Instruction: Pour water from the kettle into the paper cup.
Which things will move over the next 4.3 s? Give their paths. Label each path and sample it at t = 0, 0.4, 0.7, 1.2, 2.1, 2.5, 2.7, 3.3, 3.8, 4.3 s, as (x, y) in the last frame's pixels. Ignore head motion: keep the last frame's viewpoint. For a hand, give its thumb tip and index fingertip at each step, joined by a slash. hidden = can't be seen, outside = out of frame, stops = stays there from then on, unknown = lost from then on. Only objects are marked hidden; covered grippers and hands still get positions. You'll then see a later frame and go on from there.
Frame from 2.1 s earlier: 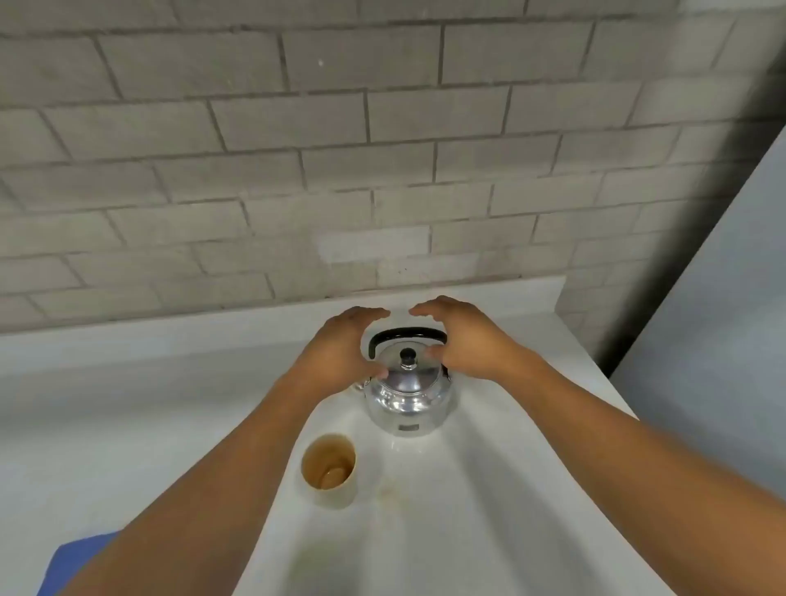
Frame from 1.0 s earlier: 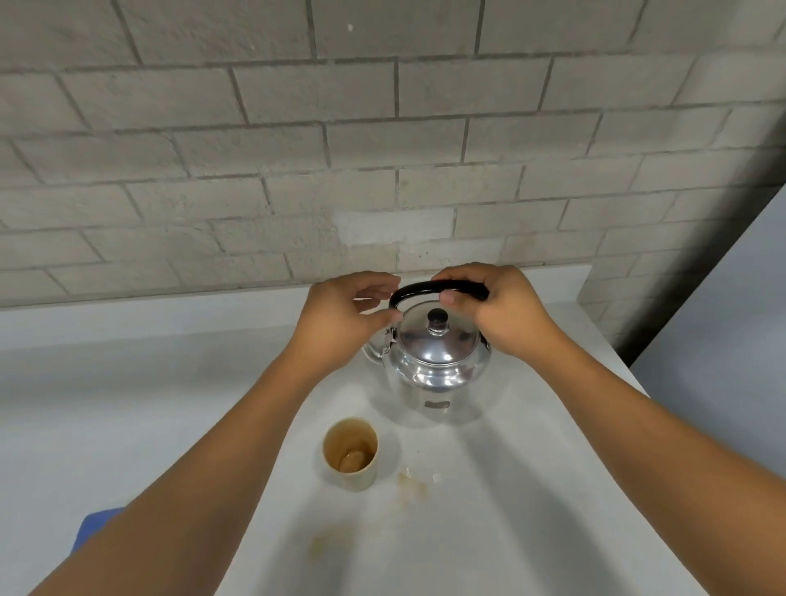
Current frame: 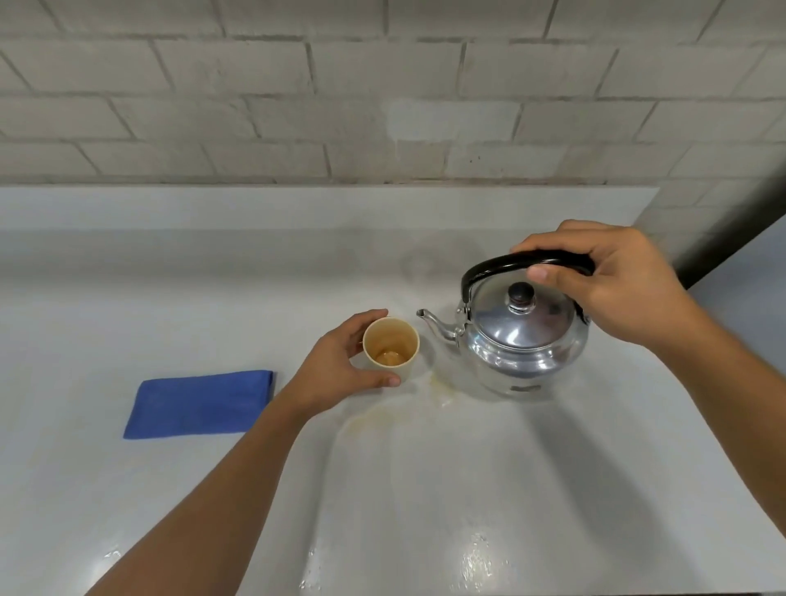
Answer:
silver kettle with black handle: (521, 334) (526, 339) (529, 332) (535, 326) (535, 324) (537, 322) (537, 320) (532, 319) (525, 337) (527, 309)
left hand: (398, 386)/(389, 315) (407, 378)/(389, 316) (406, 380)/(388, 318) (409, 379)/(389, 317) (406, 379)/(388, 317) (407, 379)/(388, 317) (407, 380)/(388, 318) (406, 379)/(388, 318) (407, 379)/(387, 318) (422, 291)/(414, 252)
right hand: (531, 271)/(515, 252) (508, 285)/(489, 271) (500, 281)/(478, 269) (496, 275)/(474, 268) (480, 273)/(458, 267) (475, 270)/(456, 266) (474, 270)/(453, 265) (481, 266)/(461, 260) (516, 276)/(500, 261) (541, 242)/(533, 225)

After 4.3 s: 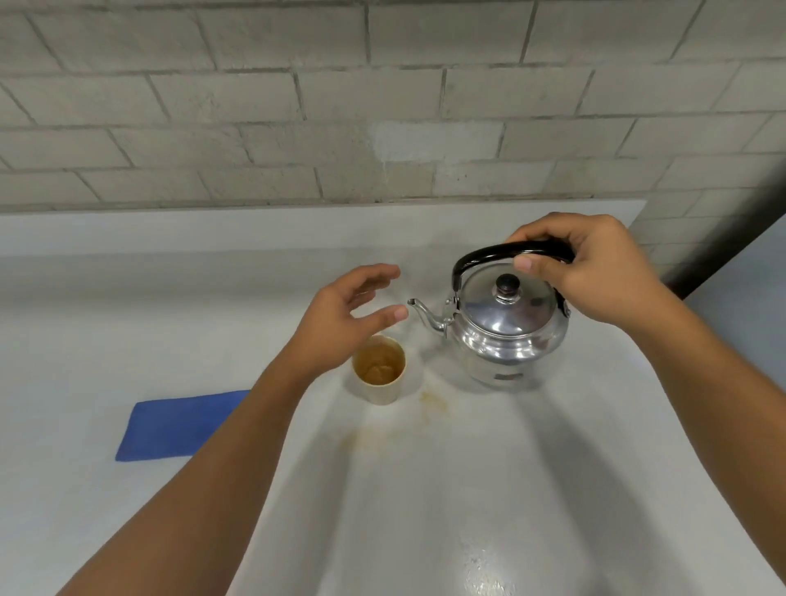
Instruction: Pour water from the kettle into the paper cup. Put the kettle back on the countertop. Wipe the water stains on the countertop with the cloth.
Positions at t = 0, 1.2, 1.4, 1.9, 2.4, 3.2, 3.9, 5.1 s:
silver kettle with black handle: (506, 326) (472, 296) (472, 296) (458, 302) stops
folded blue cloth: (182, 425) (182, 425) (182, 425) (182, 425) (182, 425) (162, 446) (317, 498) (477, 455)
left hand: (404, 309)/(397, 272) (441, 258)/(447, 241) (442, 258)/(445, 242) (378, 283)/(388, 250) (222, 381)/(238, 353) (162, 422)/(167, 422) (294, 472)/(299, 465) (281, 478)/(278, 425)
right hand: (517, 260)/(508, 244) (485, 246)/(478, 232) (485, 246)/(478, 231) (414, 257)/(404, 240) (233, 370)/(224, 357) (222, 418)/(228, 406) (387, 455)/(377, 440) (471, 463)/(508, 419)

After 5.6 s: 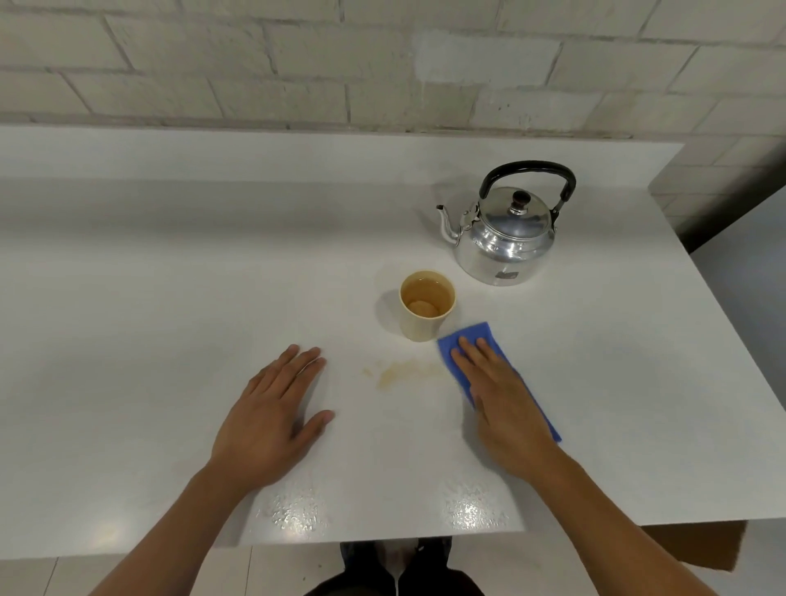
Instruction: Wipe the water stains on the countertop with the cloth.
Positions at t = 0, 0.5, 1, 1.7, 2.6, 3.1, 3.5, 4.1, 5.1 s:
folded blue cloth: (489, 377) (474, 385) (485, 416) (410, 423) (320, 385) (404, 410) (416, 404) (433, 405) (238, 370)
left hand: (327, 407)/(318, 359) (339, 422)/(319, 357) (336, 437)/(317, 356) (310, 439)/(287, 362) (310, 443)/(270, 351) (312, 441)/(277, 352) (357, 390)/(350, 351) (382, 371)/(371, 356) (184, 365)/(182, 362)
right hand: (475, 389)/(461, 347) (461, 375)/(468, 336) (477, 406)/(481, 365) (404, 416)/(407, 370) (319, 383)/(310, 344) (404, 410)/(377, 378) (443, 385)/(427, 368) (471, 420)/(474, 418) (294, 360)/(299, 346)

